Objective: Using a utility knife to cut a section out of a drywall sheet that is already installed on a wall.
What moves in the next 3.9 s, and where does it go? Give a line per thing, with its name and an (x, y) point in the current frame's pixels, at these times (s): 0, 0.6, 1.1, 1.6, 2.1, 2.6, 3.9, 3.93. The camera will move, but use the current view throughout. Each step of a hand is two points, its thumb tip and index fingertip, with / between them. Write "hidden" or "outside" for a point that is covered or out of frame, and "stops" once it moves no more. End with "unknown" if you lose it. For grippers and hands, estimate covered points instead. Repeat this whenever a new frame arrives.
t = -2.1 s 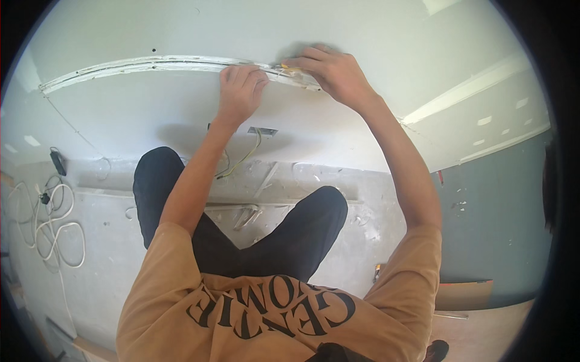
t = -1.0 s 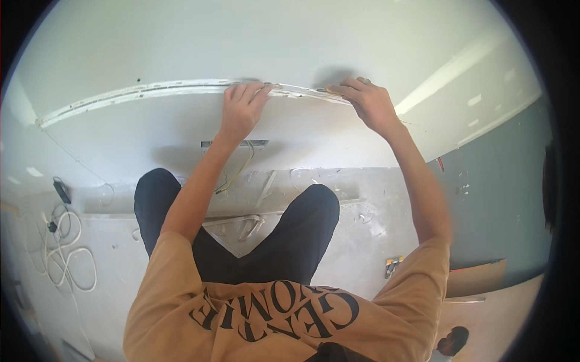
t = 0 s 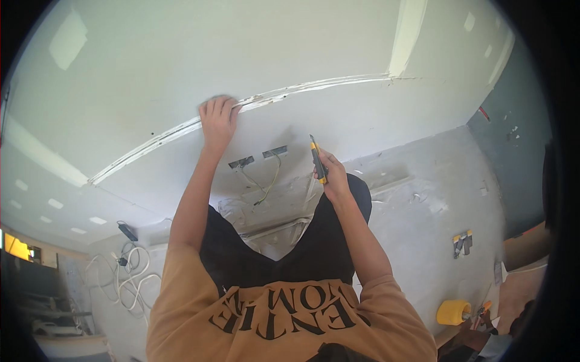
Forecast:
yellow and black utility knife: (318, 161) (314, 160) (304, 157) (309, 146) (285, 117) (262, 120) stops
left hand: (241, 109)/(237, 103) (238, 159)/(243, 138) (256, 160)/(253, 138) (245, 169)/(247, 165) (281, 110)/(293, 121) (262, 113)/(270, 119) (256, 116)/(263, 121) (257, 115)/(265, 120)
right hand: (322, 153)/(316, 150) (321, 153)/(312, 150) (316, 150)/(308, 148) (305, 147)/(311, 136) (283, 118)/(293, 108) (262, 123)/(277, 109) stops

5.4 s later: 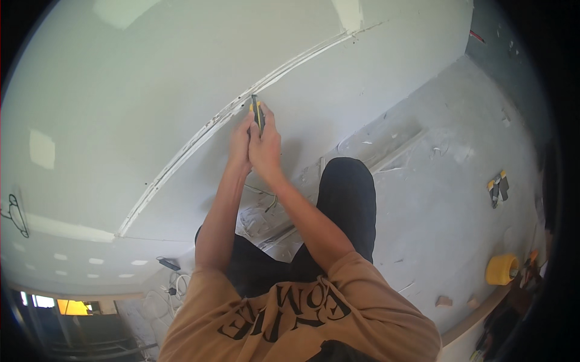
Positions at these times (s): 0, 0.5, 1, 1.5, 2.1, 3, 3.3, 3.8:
yellow and black utility knife: (257, 117) (244, 124) (237, 136) (235, 123) (213, 107) stops
left hand: (247, 114)/(258, 116) (238, 122)/(250, 125) (233, 130)/(244, 132) (229, 141)/(243, 139) (206, 137)/(174, 134) (206, 135)/(178, 130) stops
right hand: (253, 125)/(262, 103) (242, 138)/(248, 114) (235, 146)/(239, 121) (248, 132)/(235, 111) (227, 89)/(212, 102) (229, 86)/(215, 105) (228, 88)/(216, 105) (222, 88)/(213, 104)

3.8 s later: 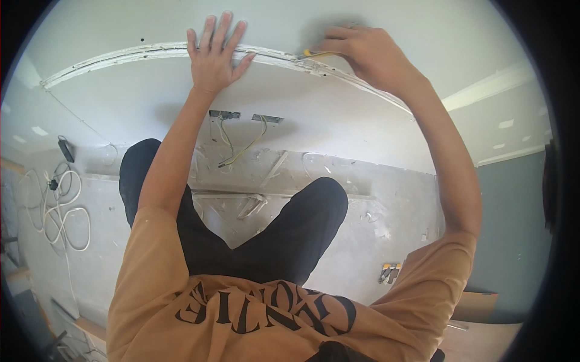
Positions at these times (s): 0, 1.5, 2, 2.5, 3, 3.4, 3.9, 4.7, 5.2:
yellow and black utility knife: (315, 53) (343, 66) (303, 56) (306, 54) (305, 54) (314, 57) (336, 64) (389, 121) (341, 67)
right hand: (346, 52)/(318, 48) (364, 61)/(340, 61) (332, 56)/(308, 52) (334, 52)/(308, 51) (337, 56)/(308, 51) (348, 60)/(317, 53) (370, 72)/(341, 62) (386, 127)/(395, 114) (365, 78)/(342, 60)

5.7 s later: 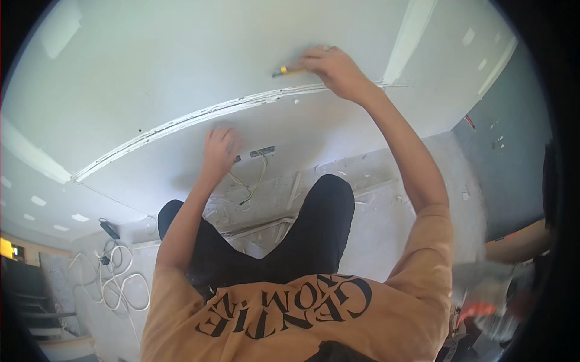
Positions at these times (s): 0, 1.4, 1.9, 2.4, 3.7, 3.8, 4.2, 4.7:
yellow and black utility knife: (291, 70) (314, 134) (307, 132) (305, 133) (308, 140) (309, 140) (306, 141) (302, 142)
left hand: (243, 142)/(240, 132) (224, 128)/(232, 104) (260, 149)/(265, 130) (230, 110)/(226, 88) (242, 114)/(230, 97) (233, 112)/(227, 98) (226, 102)/(225, 97) (221, 100)/(220, 97)
right hand: (317, 72)/(293, 70) (321, 131)/(314, 130) (318, 132)/(311, 129) (314, 130)/(307, 128) (315, 135)/(307, 135) (315, 135)/(306, 136) (314, 135)/(305, 137) (309, 135)/(302, 135)

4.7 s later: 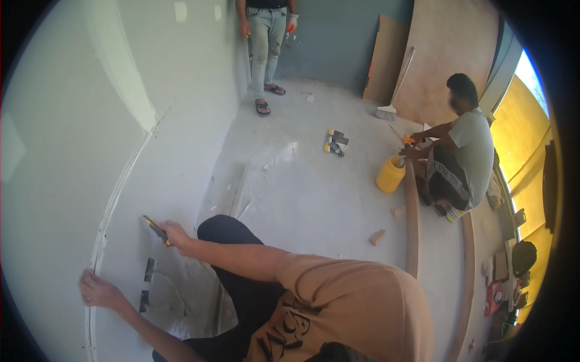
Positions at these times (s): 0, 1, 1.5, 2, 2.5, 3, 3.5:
left hand: (89, 272)/(87, 271) (97, 273)/(91, 271) (96, 262)/(91, 262) (94, 259)/(90, 260) (119, 274)/(115, 272) (163, 282)/(162, 284) (177, 281)/(174, 282)

